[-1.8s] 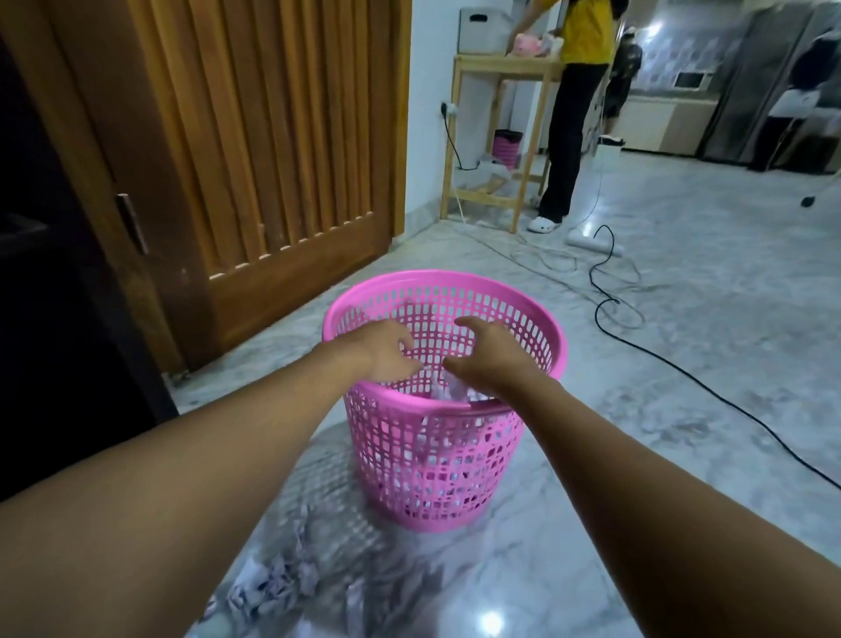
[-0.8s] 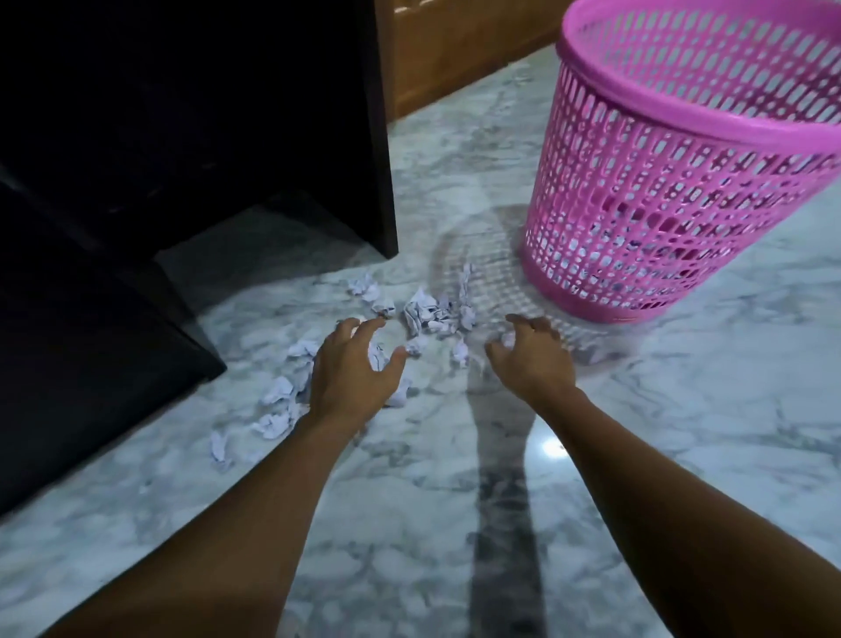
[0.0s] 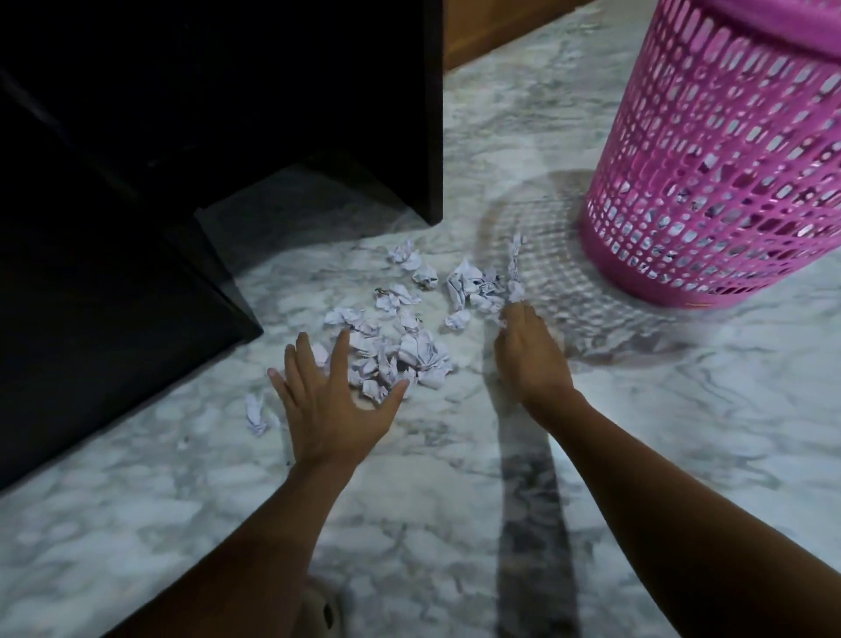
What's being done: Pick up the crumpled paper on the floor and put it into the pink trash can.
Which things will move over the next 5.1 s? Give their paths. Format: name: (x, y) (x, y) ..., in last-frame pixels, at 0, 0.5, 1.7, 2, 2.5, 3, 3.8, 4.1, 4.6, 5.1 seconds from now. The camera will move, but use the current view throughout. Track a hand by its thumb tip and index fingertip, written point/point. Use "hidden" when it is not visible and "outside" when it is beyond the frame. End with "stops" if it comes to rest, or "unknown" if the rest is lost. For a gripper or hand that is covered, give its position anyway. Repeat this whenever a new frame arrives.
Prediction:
bunch of crumpled white paper: (352, 362) (327, 386) (353, 372) (360, 377) (358, 314) (379, 314) (376, 311) (380, 315) (388, 308) (401, 302)
bunch of crumpled white paper: (419, 355) (386, 359) (406, 335) (395, 296) (405, 324) (403, 240) (382, 274) (384, 278) (464, 268) (450, 292)
left hand: (404, 381)/(343, 332) (355, 395)/(302, 350) (375, 382)/(363, 383) (368, 370)/(357, 389) (356, 315)/(355, 302) (365, 339)/(376, 289) (409, 321)/(391, 320) (398, 322)/(389, 323) (394, 319)/(393, 277) (404, 316)/(403, 302)
right hand: (509, 332)/(508, 318) (368, 391)/(389, 333) (395, 335)/(398, 324) (388, 304)/(392, 290) (405, 338)/(400, 317) (402, 254)/(400, 234) (372, 287)/(371, 270) (380, 292)/(375, 282) (460, 275)/(455, 263) (446, 306)/(447, 289)

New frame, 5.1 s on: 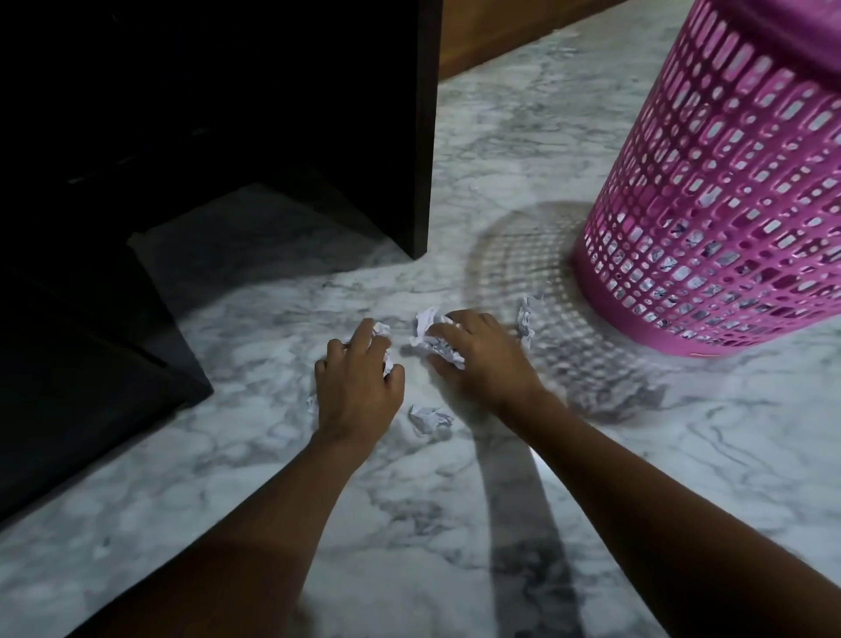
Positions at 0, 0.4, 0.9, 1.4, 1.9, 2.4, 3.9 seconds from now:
pink plastic trash can: (720, 184) (720, 184) (720, 184) (720, 184) (720, 184) (720, 184) (808, 162)
bunch of crumpled white paper: (382, 353) (395, 380) (424, 395) (428, 421) (424, 392) (600, 63) hidden
bunch of crumpled white paper: (442, 345) (443, 348) (501, 367) (476, 402) (502, 393) outside hidden
left hand: (386, 368)/(384, 349) (409, 369)/(392, 372) (445, 392)/(429, 392) (431, 435)/(430, 422) (441, 400)/(440, 394) (650, 73)/(642, 92) (550, 138)/(544, 82)
right hand: (434, 356)/(434, 334) (429, 363)/(428, 344) (478, 378)/(479, 354) (472, 425)/(467, 397) (490, 415)/(489, 403) (787, 25)/outside (741, 99)/(716, 101)

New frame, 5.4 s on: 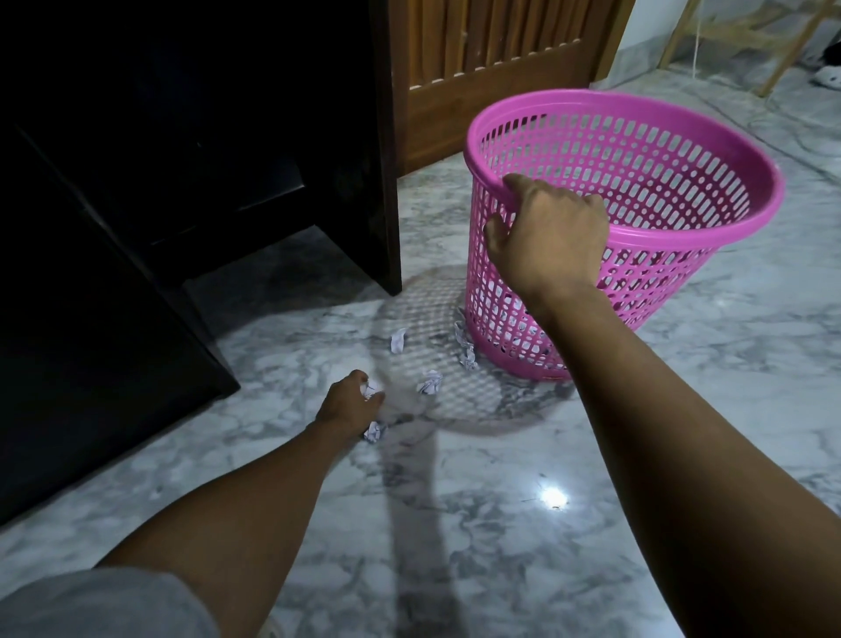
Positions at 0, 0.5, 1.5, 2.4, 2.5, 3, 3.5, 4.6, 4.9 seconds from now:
pink plastic trash can: (598, 224) (603, 227) (602, 223) (609, 218) (610, 219) (608, 217) (608, 219) (601, 225) (579, 221)
small crumpled paper scraps: (371, 389) (357, 391) (391, 387) (392, 352) (387, 346) (400, 342) (448, 341) (481, 97) (573, 139)
twisted white paper strip: (465, 345) (465, 345) (465, 345) (465, 345) (465, 345) (465, 345) (465, 346) (502, 22) (619, 105)
left hand: (380, 393)/(368, 385) (361, 390)/(354, 391) (392, 392)/(395, 391) (406, 340)/(391, 352) (406, 332)/(385, 340) (405, 341)/(400, 351) (462, 340)/(452, 349) (499, 90)/(494, 105) (586, 157)/(567, 161)
right hand: (495, 208)/(511, 176) (495, 205)/(510, 178) (511, 206)/(521, 178) (536, 195)/(541, 192) (537, 195)/(540, 192) (538, 194)/(541, 191) (552, 198)/(552, 188) (538, 205)/(547, 209) (531, 234)/(534, 226)

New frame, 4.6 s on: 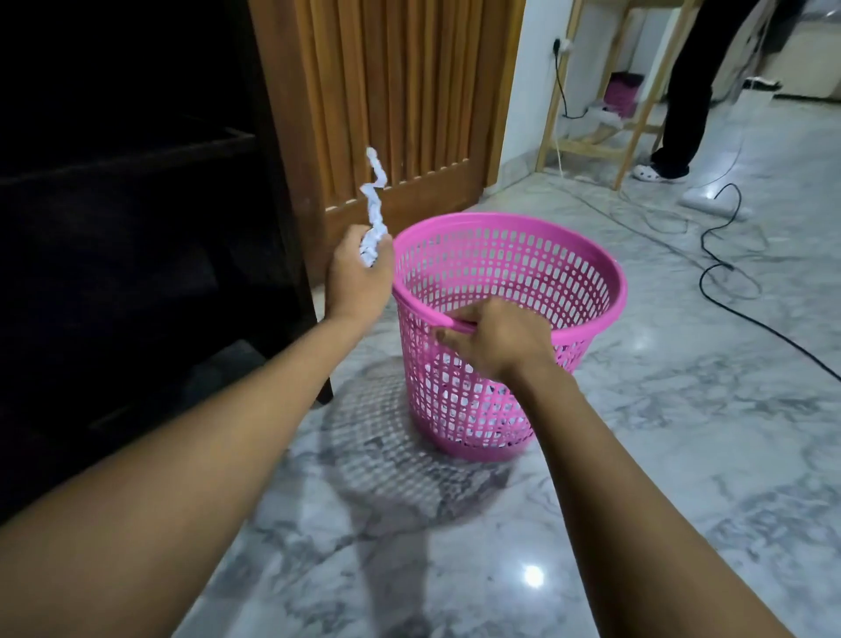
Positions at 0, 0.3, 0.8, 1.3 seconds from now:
pink plastic trash can: (491, 332) (470, 333) (454, 348) (418, 379)
small crumpled paper scraps: (368, 250) (450, 272) hidden hidden
twisted white paper strip: (374, 200) (480, 246) (443, 353) hidden
left hand: (386, 238)/(384, 249) (468, 279)/(456, 281) (392, 290)/(371, 258) (295, 348)/(294, 332)
right hand: (433, 327)/(443, 325) (427, 356)/(432, 344) (505, 308)/(521, 285) (546, 317)/(544, 316)

